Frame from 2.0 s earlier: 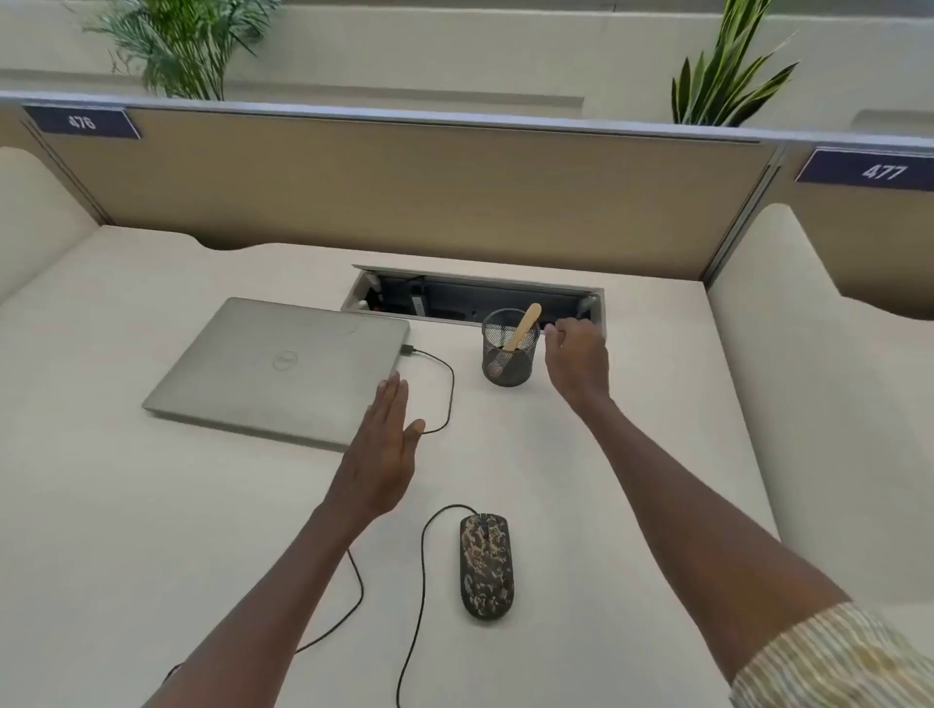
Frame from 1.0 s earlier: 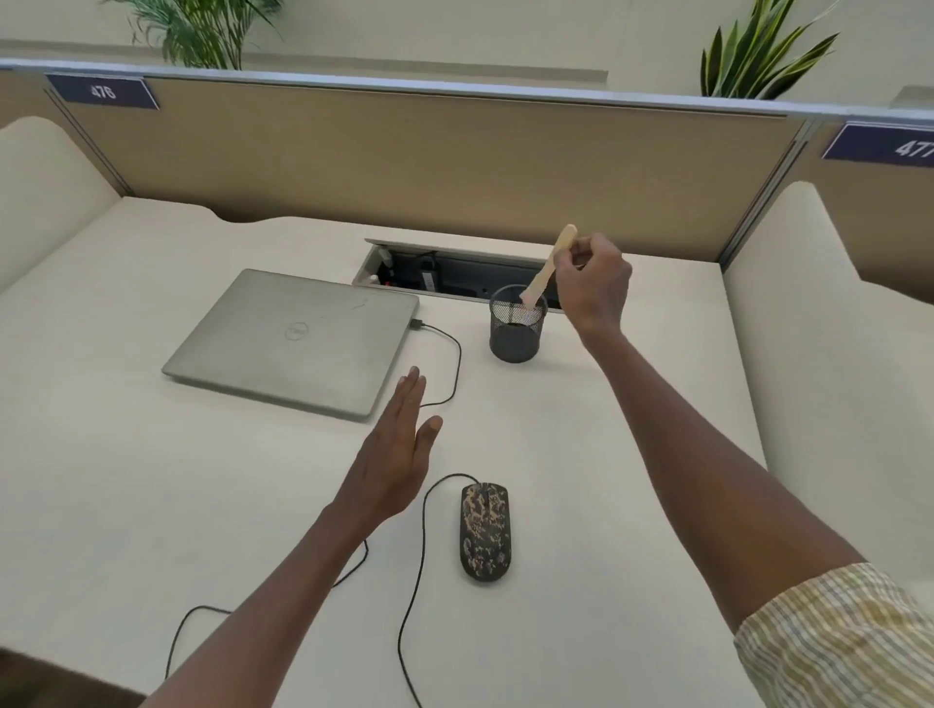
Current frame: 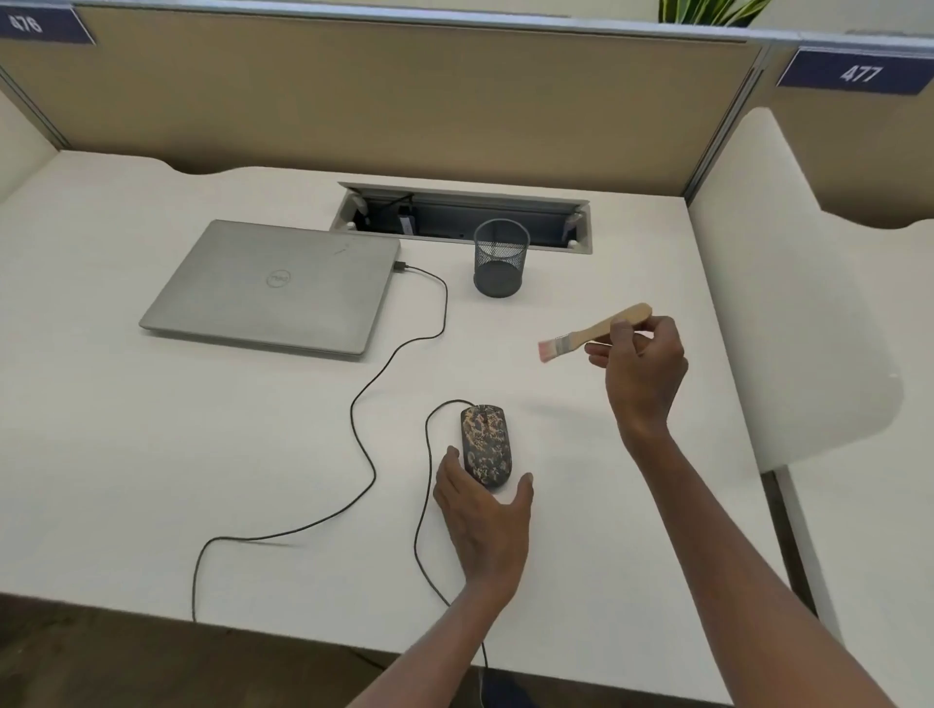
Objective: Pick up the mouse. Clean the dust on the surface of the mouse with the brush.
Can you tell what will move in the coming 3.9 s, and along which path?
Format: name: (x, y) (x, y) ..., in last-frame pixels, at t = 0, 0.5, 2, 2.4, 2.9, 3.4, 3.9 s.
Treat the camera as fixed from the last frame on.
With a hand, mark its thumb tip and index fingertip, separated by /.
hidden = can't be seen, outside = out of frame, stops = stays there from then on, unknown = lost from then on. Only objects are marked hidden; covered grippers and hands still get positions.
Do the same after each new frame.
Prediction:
small wooden-handled brush: (594, 333) (582, 339) (475, 563) outside outside outside outside
dark wired computer mouse: (486, 445) (487, 446) (295, 697) outside outside outside outside
left hand: (528, 476)/(453, 451) (521, 468)/(452, 450) outside/(207, 688) outside outside outside outside
right hand: (623, 322)/(624, 330) (606, 329)/(607, 335) (518, 540)/(543, 539) (453, 702)/(451, 694) outside outside outside

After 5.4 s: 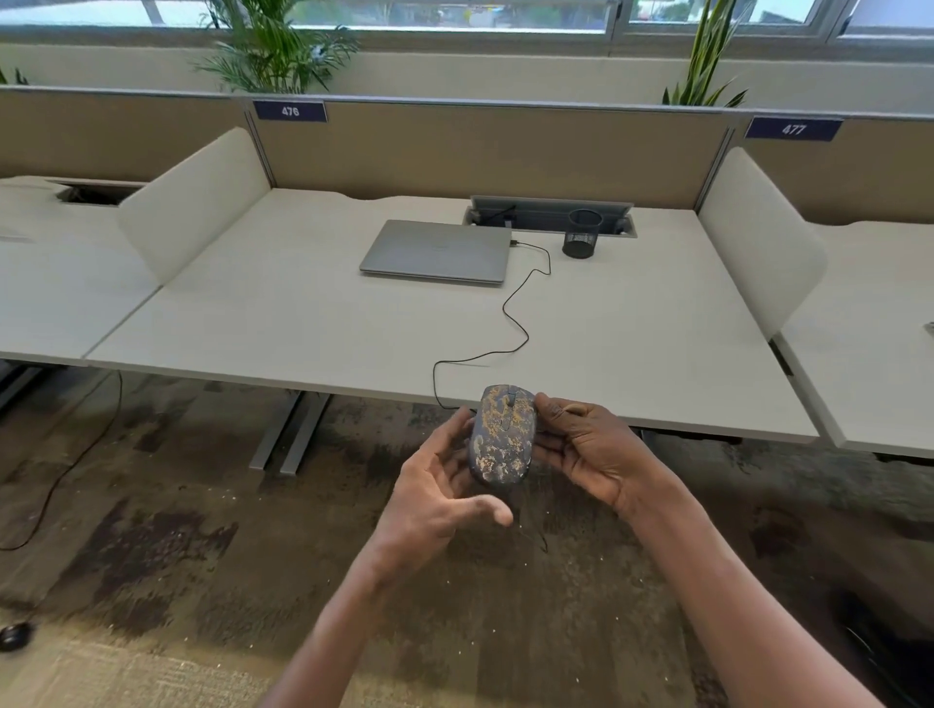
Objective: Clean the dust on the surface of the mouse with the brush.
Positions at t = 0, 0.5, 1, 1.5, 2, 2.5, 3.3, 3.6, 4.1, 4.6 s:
small wooden-handled brush: hidden hidden hidden hidden (572, 407) (580, 439) (575, 431) (575, 429) (570, 419) (558, 400)
dark wired computer mouse: (502, 435) (503, 433) (504, 440) (507, 442) (506, 442) (498, 459) (496, 490) (508, 498) (517, 501) (518, 491)
left hand: (520, 522)/(473, 419) (507, 505)/(475, 367) (510, 513)/(472, 388) (512, 516)/(479, 392) (514, 515)/(489, 393) (509, 528)/(485, 412) (499, 559)/(481, 445) (509, 568)/(494, 449) (516, 573)/(501, 448) (518, 561)/(502, 441)
right hand: (535, 399)/(515, 407) (532, 394)/(510, 404) (532, 400)/(509, 413) (534, 399)/(510, 414) (535, 398)/(512, 413) (568, 422)/(556, 435) (572, 428)/(573, 432) (571, 425)/(589, 404) (568, 412)/(588, 366) (554, 393)/(572, 341)

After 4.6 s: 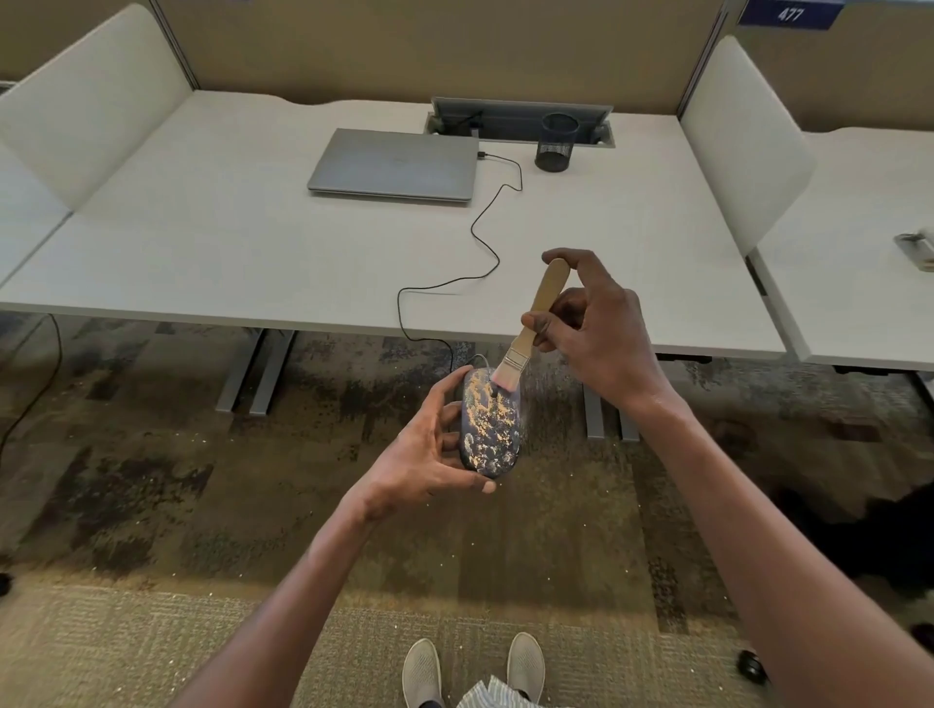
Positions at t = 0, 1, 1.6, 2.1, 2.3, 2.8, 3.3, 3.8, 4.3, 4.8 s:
small wooden-handled brush: (533, 324) (513, 316) (529, 318) (543, 317) (527, 319) (543, 315) (555, 335) (549, 349) (547, 361) (574, 351)
dark wired computer mouse: (490, 422) (475, 399) (472, 383) (475, 387) (477, 385) (473, 387) (468, 383) (470, 384) (468, 374) (467, 377)
left hand: (492, 491)/(473, 371) (485, 463)/(455, 355) (496, 446)/(448, 341) (495, 454)/(449, 348) (499, 454)/(457, 346) (494, 454)/(448, 346) (491, 450)/(441, 346) (492, 448)/(442, 344) (496, 439)/(441, 338) (498, 442)/(440, 339)
right hand: (528, 317)/(547, 258) (533, 314)/(530, 292) (526, 313)/(549, 284) (543, 308)/(567, 279) (524, 309)/(548, 278) (541, 305)/(564, 273) (553, 325)/(578, 295) (547, 341)/(573, 311) (544, 353)/(574, 325) (574, 346)/(603, 323)

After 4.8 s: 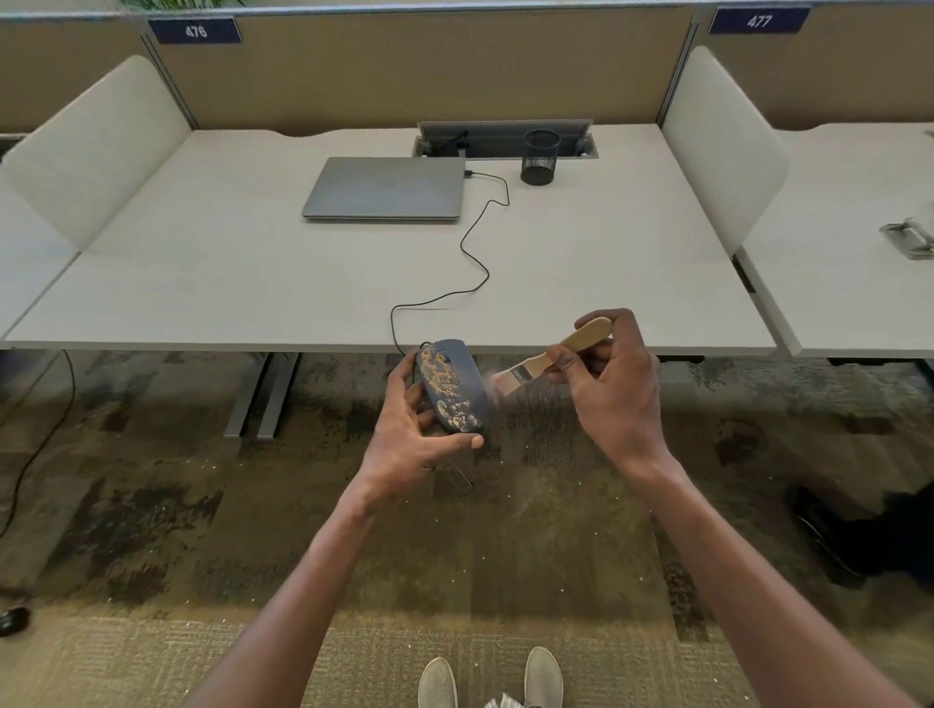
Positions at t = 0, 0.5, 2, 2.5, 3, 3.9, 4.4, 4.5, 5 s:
small wooden-handled brush: (552, 356) (544, 349) (505, 324) (511, 370) (526, 358) (548, 346) (568, 366) (568, 373) (563, 365)
dark wired computer mouse: (452, 387) (459, 392) (469, 383) (456, 377) (455, 374) (465, 382) (483, 389) (484, 389) (494, 387)
left hand: (484, 448)/(426, 352) (489, 456)/(432, 355) (488, 444)/(440, 347) (485, 437)/(430, 344) (486, 433)/(429, 341) (494, 446)/(442, 344) (500, 457)/(463, 350) (501, 457)/(464, 349) (500, 455)/(471, 346)
right hand: (552, 352)/(578, 328) (541, 343)/(567, 318) (538, 319)/(521, 304) (545, 364)/(521, 352) (550, 359)/(534, 344) (573, 344)/(572, 322) (569, 350)/(574, 351) (567, 360)/(571, 365) (565, 358)/(546, 362)

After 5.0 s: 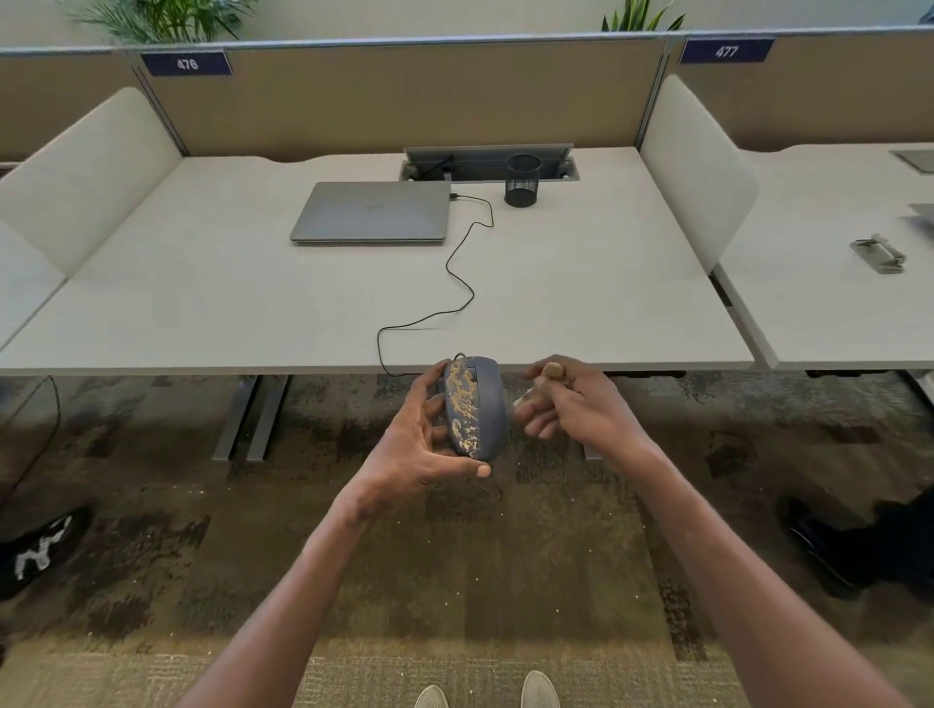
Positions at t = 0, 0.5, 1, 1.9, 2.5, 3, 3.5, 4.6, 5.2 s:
small wooden-handled brush: (541, 384) (544, 357) (549, 365) (566, 383) (573, 389) (548, 406) (485, 377) (444, 346) (432, 379)
dark wired computer mouse: (474, 407) (488, 412) (491, 412) (492, 384) (482, 380) (458, 390) (460, 395) (475, 405) (471, 412)
left hand: (481, 476)/(452, 367) (495, 480)/(472, 365) (488, 475)/(480, 368) (501, 430)/(456, 382) (477, 427)/(443, 381) (456, 427)/(424, 385) (464, 436)/(430, 389) (473, 446)/(441, 399) (469, 443)/(435, 397)
right hand: (543, 377)/(525, 382) (513, 356)/(504, 367) (516, 369)/(513, 370) (535, 372)/(537, 371) (549, 380)/(542, 381) (539, 389)/(526, 383) (486, 373)/(487, 369) (443, 332)/(454, 334) (432, 368)/(444, 373)

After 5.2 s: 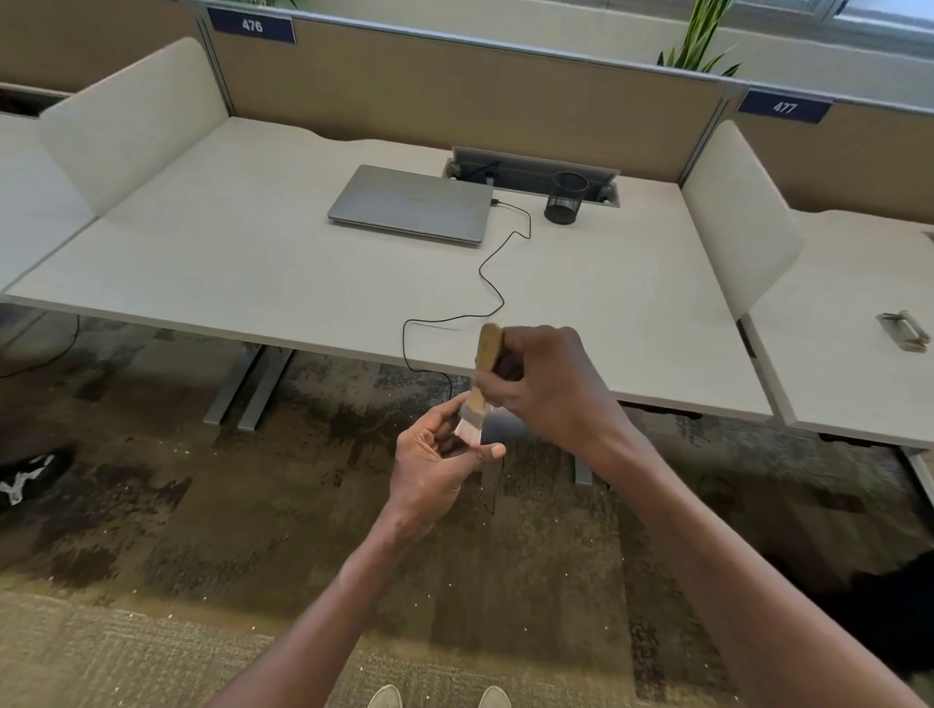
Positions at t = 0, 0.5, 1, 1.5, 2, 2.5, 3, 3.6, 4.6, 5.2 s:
small wooden-handled brush: (479, 384) (483, 374) (499, 392) (491, 385) (524, 357) (521, 352) (517, 342) (517, 353) (530, 349) (521, 333)
right hand: (481, 373)/(492, 380) (486, 359)/(492, 368) (498, 381)/(510, 389) (492, 378)/(499, 382) (524, 349)/(528, 351) (526, 341)/(530, 344) (522, 332)/(529, 333) (521, 345)/(526, 347) (531, 342)/(535, 346) (528, 321)/(529, 322)

